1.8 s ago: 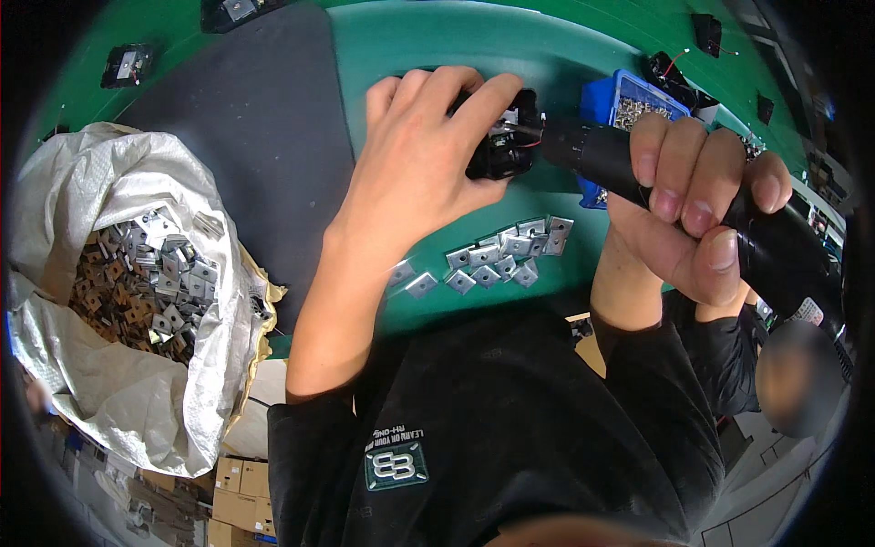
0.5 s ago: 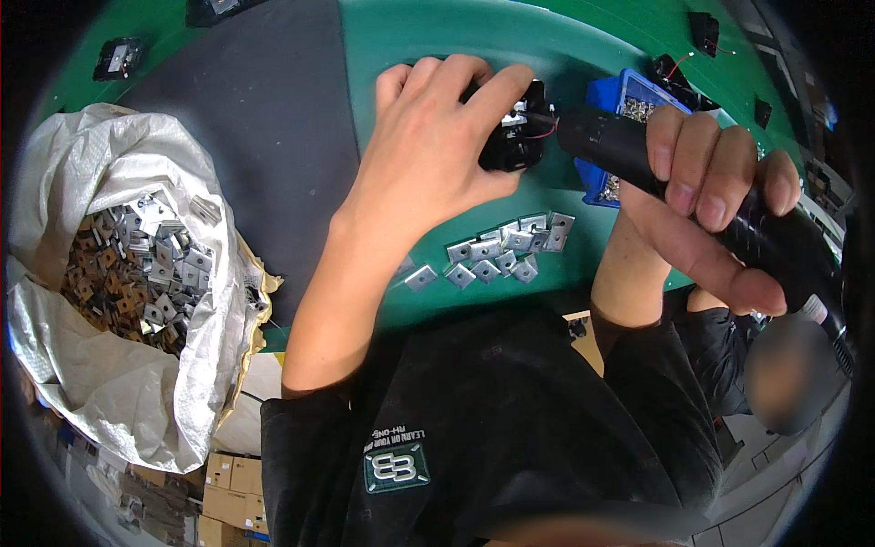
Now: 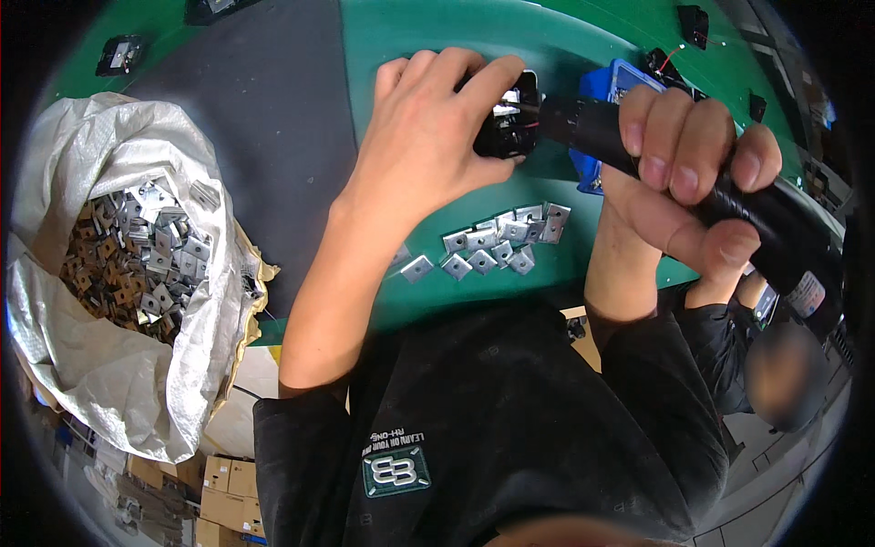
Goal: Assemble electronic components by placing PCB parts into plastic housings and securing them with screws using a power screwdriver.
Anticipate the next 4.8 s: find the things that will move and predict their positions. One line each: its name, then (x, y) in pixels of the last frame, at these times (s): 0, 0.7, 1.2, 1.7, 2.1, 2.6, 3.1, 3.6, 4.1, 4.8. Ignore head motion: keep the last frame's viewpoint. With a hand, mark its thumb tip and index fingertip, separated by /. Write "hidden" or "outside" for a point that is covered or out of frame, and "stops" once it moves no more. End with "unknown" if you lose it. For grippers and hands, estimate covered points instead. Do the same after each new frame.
black power screwdriver: (704, 185) (712, 172) (732, 296) (711, 262) (766, 219) (783, 193) (781, 182) (786, 184) (785, 194) (773, 221)
black plastic housing with wires: (503, 115) (498, 119) (498, 104) (564, 38) outside stops
black plastic housing with wires: hidden hidden hidden hidden hidden outside outside outside outside (537, 108)
small square metal plate: hidden hidden hidden hidden hidden (503, 230) (526, 57) outside outside hidden
left hand: (495, 153)/(513, 71) (496, 142)/(509, 62) (497, 135)/(519, 52) (571, 38)/outside (508, 251)/(514, 224) (482, 256)/(497, 235) (490, 63)/(492, 51) outside outside (621, 162)/(637, 147)
right hand: (731, 295)/(747, 185) (696, 173)/(698, 119) (769, 400)/(830, 303) (744, 369)/(767, 246) (789, 279)/(809, 194) (806, 260)/(813, 157) (807, 235)/(791, 127) (801, 226)/(774, 112) (807, 258)/(812, 144) (808, 328)/(834, 240)

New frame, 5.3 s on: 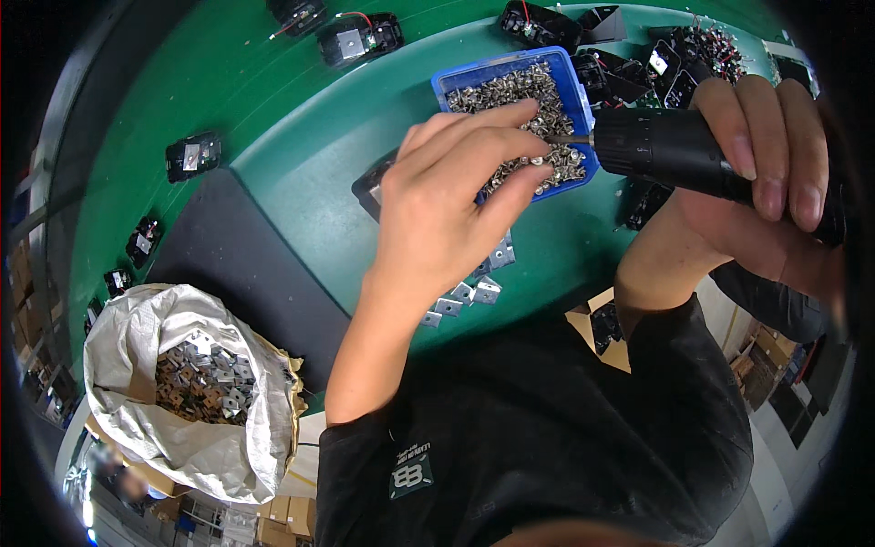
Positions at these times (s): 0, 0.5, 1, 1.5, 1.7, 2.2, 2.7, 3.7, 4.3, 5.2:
black power screwdriver: (718, 157) (728, 181) (721, 179) (711, 178) (684, 177) (491, 190) (449, 179) (682, 150) (666, 105) (689, 114)
black plastic housing with wires: (373, 187) (373, 187) (373, 187) (373, 187) (373, 187) (396, 193) (396, 193) hidden hidden (292, 48)
small square metal plate: hidden hidden (383, 194) (383, 194) (387, 191) (395, 187) (397, 183) hidden hidden (290, 43)
left hand: (529, 162)/(531, 144) (533, 163)/(539, 142) (528, 168)/(541, 147) (547, 184)/(543, 98) (477, 249)/(422, 121) (422, 225)/(384, 152) (424, 224)/(390, 149) (386, 42)/outside (419, 282)/(392, 245) (218, 106)/(203, 103)
right hand: (819, 313)/(833, 183) (818, 332)/(838, 217) (813, 360)/(843, 262) (814, 360)/(835, 256) (804, 348)/(830, 201) (633, 320)/(553, 109) (576, 311)/(493, 132) (798, 244)/(785, 130) (757, 133)/(721, 39) (777, 172)/(718, 16)

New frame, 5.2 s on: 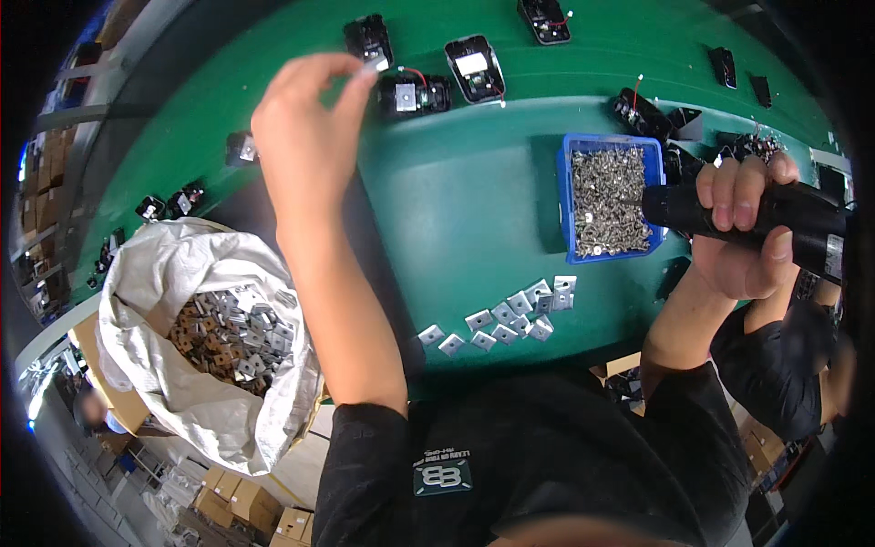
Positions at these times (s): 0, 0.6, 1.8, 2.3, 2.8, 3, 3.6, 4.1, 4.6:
black power screwdriver: (745, 216) (800, 202) (819, 234) (739, 179) (742, 138) (746, 144) (794, 208) (808, 233) (825, 285)
black plastic housing with wires: (368, 41) (372, 26) (517, 229) (530, 224) (533, 222) (550, 229) stops
left hand: (374, 77)/(360, 68) (362, 28)/(345, 8) (507, 218)/(501, 193) (529, 211)/(528, 190) (523, 214)/(525, 185) (516, 205)/(527, 151) (571, 206)/(571, 196) (584, 205)/(582, 194) (586, 204)/(575, 177)
right hand: (794, 264)/(781, 150) (790, 235)/(763, 135) (810, 252)/(806, 170) (715, 201)/(694, 116) (717, 150)/(693, 89) (729, 172)/(702, 91) (797, 250)/(769, 144) (797, 260)/(799, 194) (820, 313)/(825, 214)

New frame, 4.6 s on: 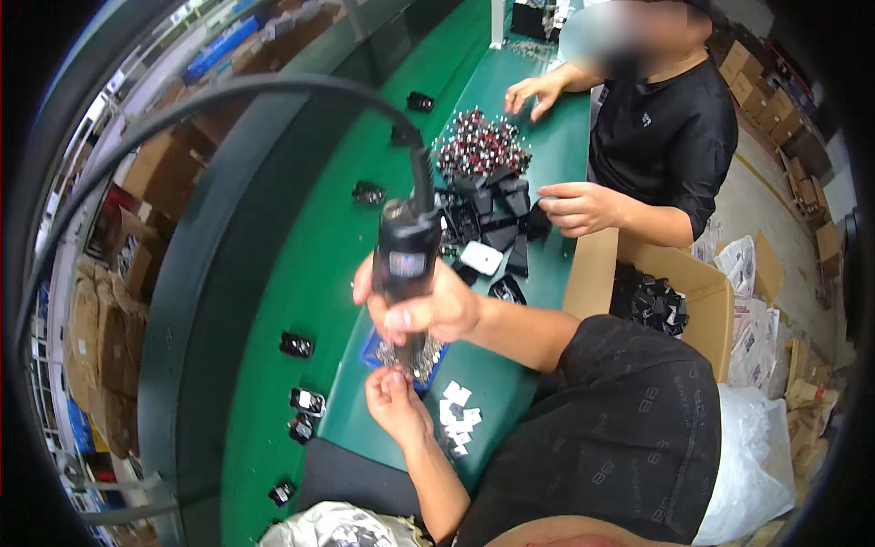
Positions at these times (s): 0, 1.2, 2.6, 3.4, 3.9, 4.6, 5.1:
black power screwdriver: (407, 280) (424, 357) (387, 342) (384, 350) (395, 360) (393, 353) (373, 271)
black plastic housing with wires: (401, 396) (401, 396) (407, 388) (405, 388) (411, 385) (408, 383) (380, 395)
small square metal plate: hidden hidden (404, 383) (402, 386) (406, 386) (390, 389) (378, 392)
left hand: (396, 373)/(383, 369) (438, 401)/(425, 396) (430, 398)/(382, 376) (431, 394)/(382, 376) (432, 390)/(387, 374) (435, 389)/(378, 372) (408, 401)/(356, 384)
right hand: (390, 324)/(357, 290) (476, 342)/(385, 330) (380, 366)/(355, 338) (373, 378)/(354, 350) (378, 391)/(365, 368) (375, 381)/(359, 354) (333, 303)/(317, 266)

